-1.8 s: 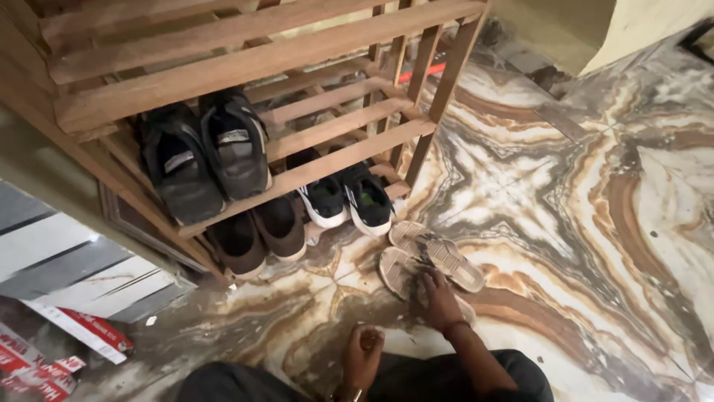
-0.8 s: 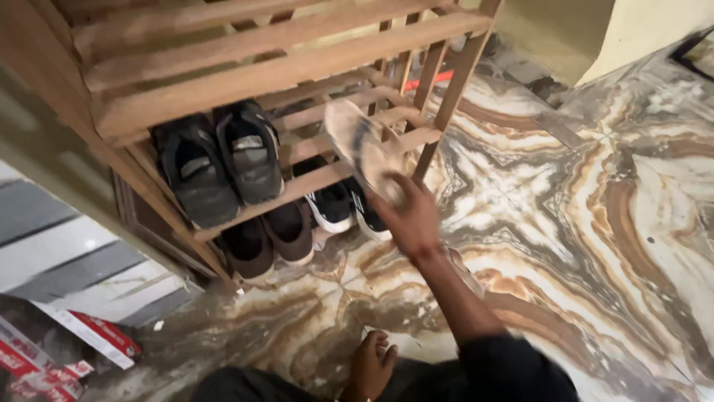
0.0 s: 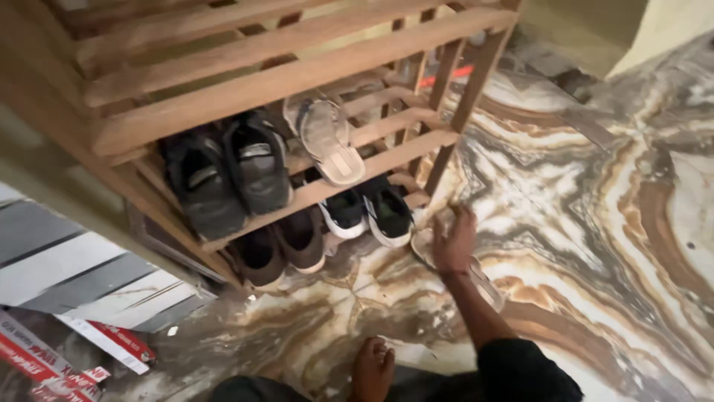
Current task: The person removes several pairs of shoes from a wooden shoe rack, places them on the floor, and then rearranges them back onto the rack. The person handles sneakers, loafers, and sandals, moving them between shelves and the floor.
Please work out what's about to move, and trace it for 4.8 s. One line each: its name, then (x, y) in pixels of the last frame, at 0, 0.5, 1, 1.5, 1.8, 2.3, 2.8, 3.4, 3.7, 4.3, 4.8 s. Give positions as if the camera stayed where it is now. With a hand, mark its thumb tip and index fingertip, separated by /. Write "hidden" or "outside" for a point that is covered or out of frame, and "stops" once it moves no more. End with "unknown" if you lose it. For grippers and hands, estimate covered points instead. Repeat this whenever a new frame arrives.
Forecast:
beige flip-flop sandal: (460, 271) (453, 261) (467, 205) (382, 115) (372, 117) (379, 122) stops
black sneaker with white sole: (386, 211) (386, 211) (386, 211) (386, 211) (386, 211) (386, 211) (386, 211) (383, 202) (381, 198) stops
left hand: (393, 350)/(382, 340) (391, 356)/(383, 347) (393, 359)/(387, 354) (389, 358)/(381, 352) (388, 357)/(380, 352) (392, 359)/(384, 353) (395, 359)/(386, 355) (398, 359)/(389, 355) stops
right hand: (434, 218)/(452, 205) (462, 298)/(482, 270) (463, 274)/(473, 253) (389, 156)/(410, 135) (372, 152)/(402, 135) (397, 263)/(413, 245) (386, 280)/(390, 266) (395, 210)/(395, 201) (381, 214)/(389, 189) (356, 228)/(360, 215) (310, 277)/(306, 250)

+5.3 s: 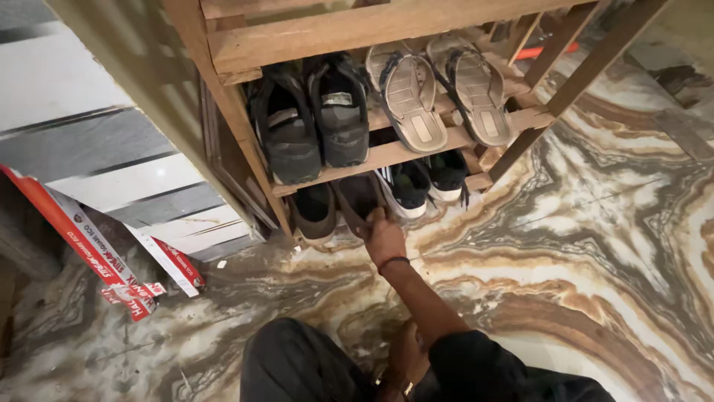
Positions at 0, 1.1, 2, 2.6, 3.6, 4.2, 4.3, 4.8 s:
black sneaker with white sole: (445, 174) (445, 174) (445, 174) (445, 174) (445, 174) (469, 163) stops
black sneaker with white sole: (404, 188) (404, 188) (404, 188) (404, 188) (398, 184) (427, 180) (427, 179) (433, 180)
brown loafer: (359, 202) (510, 262) (521, 257) stops
brown loafer: (312, 211) (312, 211) (332, 227) (496, 278) (470, 258) stops
left hand: (435, 334)/(426, 325) (430, 335)/(423, 331) (433, 347)/(424, 341) (434, 341)/(426, 336) (436, 337)/(427, 330) stops
right hand: (358, 228)/(370, 218) (522, 299)/(534, 295) (359, 262)/(368, 252) (509, 317)/(521, 316) (403, 208)/(421, 176) (439, 196)/(454, 185) (444, 194)/(458, 175) (367, 177)/(382, 138)

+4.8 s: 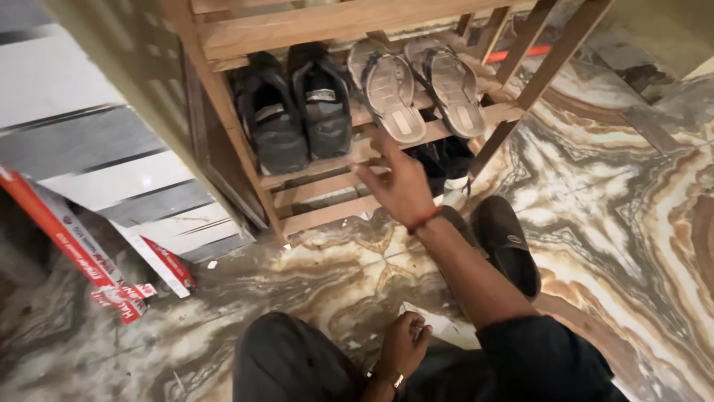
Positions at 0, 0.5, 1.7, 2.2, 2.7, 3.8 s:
dark gray athletic shoe: (321, 102) (325, 104) (370, 209) (355, 184) (365, 179) (365, 179)
dark gray athletic shoe: (269, 115) (269, 115) (269, 115) (269, 115) (269, 115) (339, 243)
left hand: (429, 329)/(422, 322) (430, 327)/(422, 320) (432, 333)/(424, 327) (434, 332)/(428, 326) (393, 314)/(387, 310) unknown
right hand: (356, 169)/(369, 131) (330, 146)/(351, 120) (389, 245)/(397, 234) (363, 201)/(376, 190) (294, 179)/(316, 131) (363, 299)/(370, 275)

